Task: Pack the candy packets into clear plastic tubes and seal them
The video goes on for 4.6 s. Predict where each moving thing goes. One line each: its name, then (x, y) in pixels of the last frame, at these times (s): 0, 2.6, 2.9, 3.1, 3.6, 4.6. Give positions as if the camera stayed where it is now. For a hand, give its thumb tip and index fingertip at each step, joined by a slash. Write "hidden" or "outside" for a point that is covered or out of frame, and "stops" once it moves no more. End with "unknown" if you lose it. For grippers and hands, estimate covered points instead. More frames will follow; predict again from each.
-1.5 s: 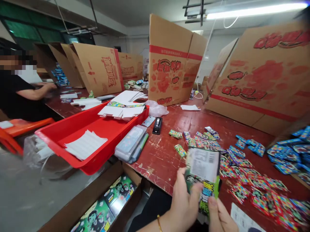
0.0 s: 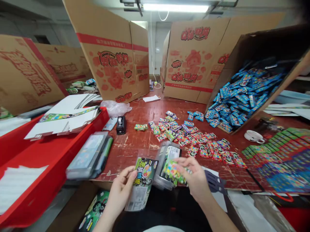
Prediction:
clear plastic candy box with green-black print: (140, 184) hidden (156, 147) (159, 149) (167, 152) (163, 148)
red candy packet: hidden hidden (192, 134) (193, 131) (179, 134) hidden
right hand: (176, 163)/(183, 163) (184, 141)/(185, 126) (190, 140)/(191, 134) (190, 128)/(197, 131) (182, 130)/(180, 129) (184, 125)/(185, 122)

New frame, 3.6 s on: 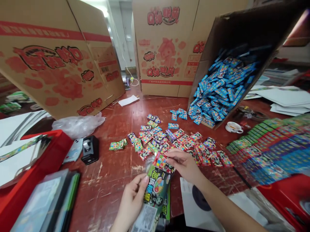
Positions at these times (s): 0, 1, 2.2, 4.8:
clear plastic candy box with green-black print: (153, 198) (147, 185) (147, 194) (158, 174)
purple candy packet: (171, 136) (171, 131) (176, 146) hidden
left hand: (149, 178)/(153, 174) (143, 170)/(146, 168) (146, 171)/(149, 171) (155, 168)/(155, 166)
right hand: (168, 158)/(165, 155) (169, 135)/(170, 131) (182, 141)/(173, 147) (176, 129)/(173, 133)

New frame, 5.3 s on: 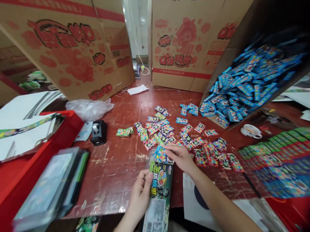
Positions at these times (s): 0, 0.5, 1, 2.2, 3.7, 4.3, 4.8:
clear plastic candy box with green-black print: (158, 197) (131, 229) (130, 230) (136, 231) (146, 220) (159, 197) (187, 218)
blue candy packet: (160, 155) (129, 189) hidden hidden hidden hidden hidden
left hand: (152, 174)/(155, 175) (122, 200)/(118, 185) (118, 196)/(122, 192) (121, 189)/(129, 186) (138, 184)/(138, 184) (173, 166)/(169, 162) (200, 184)/(195, 184)
right hand: (164, 151)/(160, 147) (127, 192)/(123, 186) (132, 187)/(135, 180) (136, 177)/(135, 177) (144, 181)/(144, 181) (206, 170)/(204, 169) (207, 174)/(207, 176)

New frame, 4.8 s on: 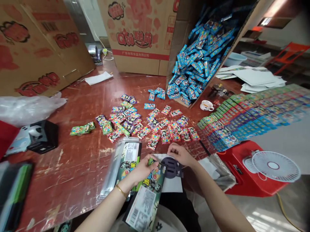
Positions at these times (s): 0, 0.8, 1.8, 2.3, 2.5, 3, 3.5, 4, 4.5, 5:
clear plastic candy box with green-black print: (147, 197) (147, 194) (144, 189) (147, 181) (146, 177) (156, 168) (122, 204) (119, 218) (121, 219) (128, 211)
left hand: (159, 162)/(157, 163) (159, 162)/(157, 162) (161, 164)/(157, 153) (163, 159)/(156, 146) (153, 143)/(147, 135) (149, 175)/(141, 140) (132, 181)/(115, 167) (118, 177)/(112, 176) (122, 175)/(125, 172) (131, 177)/(130, 175)
right hand: (168, 152)/(168, 154) (163, 155)/(157, 142) (168, 152)/(174, 135) (159, 151)/(161, 135) (162, 142)/(162, 133) (166, 169)/(178, 128) (140, 165)/(153, 150) (135, 174)/(148, 156) (134, 171)/(148, 144) (140, 169)/(148, 144)

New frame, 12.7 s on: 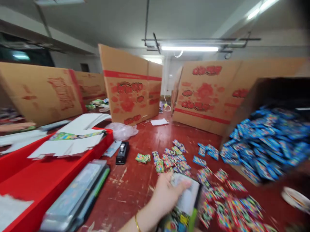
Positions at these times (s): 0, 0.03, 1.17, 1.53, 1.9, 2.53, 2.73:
clear plastic candy box with green-black print: (182, 205) (180, 206) (160, 211) outside (134, 224) (129, 220) (133, 219)
left hand: (193, 187)/(189, 190) (191, 186)/(188, 187) (150, 199)/(138, 182) (160, 230)/(163, 226) (133, 203)/(136, 201) (130, 198)/(131, 198) (132, 199)/(132, 198)

